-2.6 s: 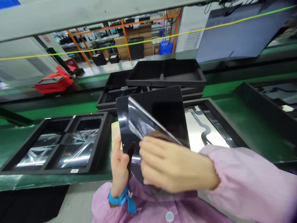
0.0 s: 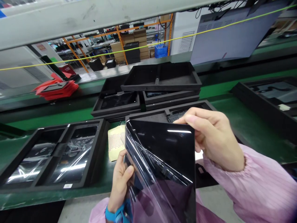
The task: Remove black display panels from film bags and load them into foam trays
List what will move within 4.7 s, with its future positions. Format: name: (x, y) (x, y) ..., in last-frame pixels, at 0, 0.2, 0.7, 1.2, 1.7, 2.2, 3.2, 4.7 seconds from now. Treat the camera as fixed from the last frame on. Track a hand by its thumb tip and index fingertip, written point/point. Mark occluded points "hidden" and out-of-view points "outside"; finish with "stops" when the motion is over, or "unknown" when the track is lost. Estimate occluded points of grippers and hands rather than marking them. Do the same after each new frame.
black display panel with clear film: (161, 173) (157, 173) (158, 176) (146, 165) (148, 172) (149, 171) (147, 163) (146, 163)
left hand: (132, 164)/(130, 150) (131, 163)/(128, 147) (129, 166)/(125, 150) (123, 151)/(126, 136) (121, 157)/(124, 146) (121, 157)/(125, 146) (117, 161)/(111, 149) (107, 159)/(105, 141)
right hand: (183, 116)/(178, 129) (184, 120)/(169, 124) (190, 138)/(171, 127) (176, 143)/(171, 128) (180, 176)/(177, 156) (178, 172)/(176, 153) (182, 142)/(177, 135) (162, 112)/(161, 114)

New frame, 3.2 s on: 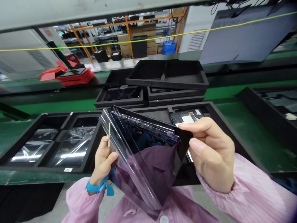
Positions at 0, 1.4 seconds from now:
left hand: (118, 151)/(113, 139) (109, 147)/(107, 131)
right hand: (186, 137)/(183, 129) (167, 108)/(165, 110)

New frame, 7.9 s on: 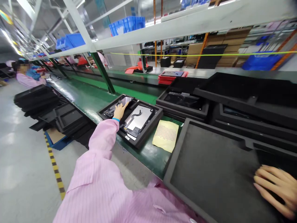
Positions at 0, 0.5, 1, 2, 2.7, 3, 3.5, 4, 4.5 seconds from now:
black display panel with clear film: (137, 121) (137, 121) (138, 110) (139, 92) (146, 88) stops
black display panel with clear film: (116, 107) (119, 108) (121, 100) (126, 87) (137, 87) stops
black two-compartment foam tray: (129, 116) (129, 116) (131, 106) (133, 91) (141, 89) stops
yellow paper sheet: (166, 135) (166, 135) (166, 135) (166, 135) (166, 135) (160, 122) (212, 157) (222, 156) (216, 152)
blue pen: hidden hidden hidden (168, 118) (249, 150) (293, 173) outside (293, 190) (285, 182)
left hand: (128, 109)/(129, 103) (146, 125)/(146, 116) unknown

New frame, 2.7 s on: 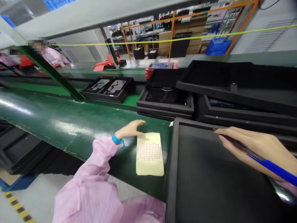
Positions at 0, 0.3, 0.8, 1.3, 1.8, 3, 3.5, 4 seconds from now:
yellow paper sheet: (149, 154) (146, 135) (213, 164) (227, 167) (216, 157) (225, 162) (225, 165) (149, 144)
blue pen: (260, 159) outside outside outside outside (261, 181) (287, 189) (158, 141)
left hand: (143, 132)/(143, 122) (141, 125)/(138, 126) (211, 187)/(212, 189) (189, 136)/(191, 147) (215, 123)/(211, 117) (209, 136)/(218, 130) (196, 137)/(209, 128) (146, 125)/(145, 124)
right hand: (224, 139)/(216, 132) (274, 165)/(257, 151) (263, 156)/(259, 156) (240, 161)/(231, 155) (225, 164)/(225, 167) (212, 165)/(227, 174) (219, 160)/(227, 169) (162, 134)/(154, 129)

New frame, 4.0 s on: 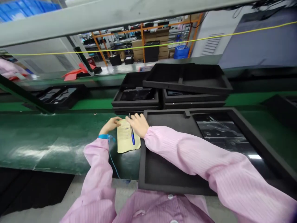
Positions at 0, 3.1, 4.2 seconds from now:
black display panel with clear film: (227, 141) (187, 164) (199, 140)
yellow paper sheet: (128, 136) (139, 132) (139, 132)
blue pen: (132, 131) hidden (142, 130)
left hand: (123, 122)/(123, 121) (139, 151)/(130, 132) (161, 121)/(154, 106)
right hand: (134, 124)/(128, 121) outside/(216, 219) (205, 103)/(210, 112)

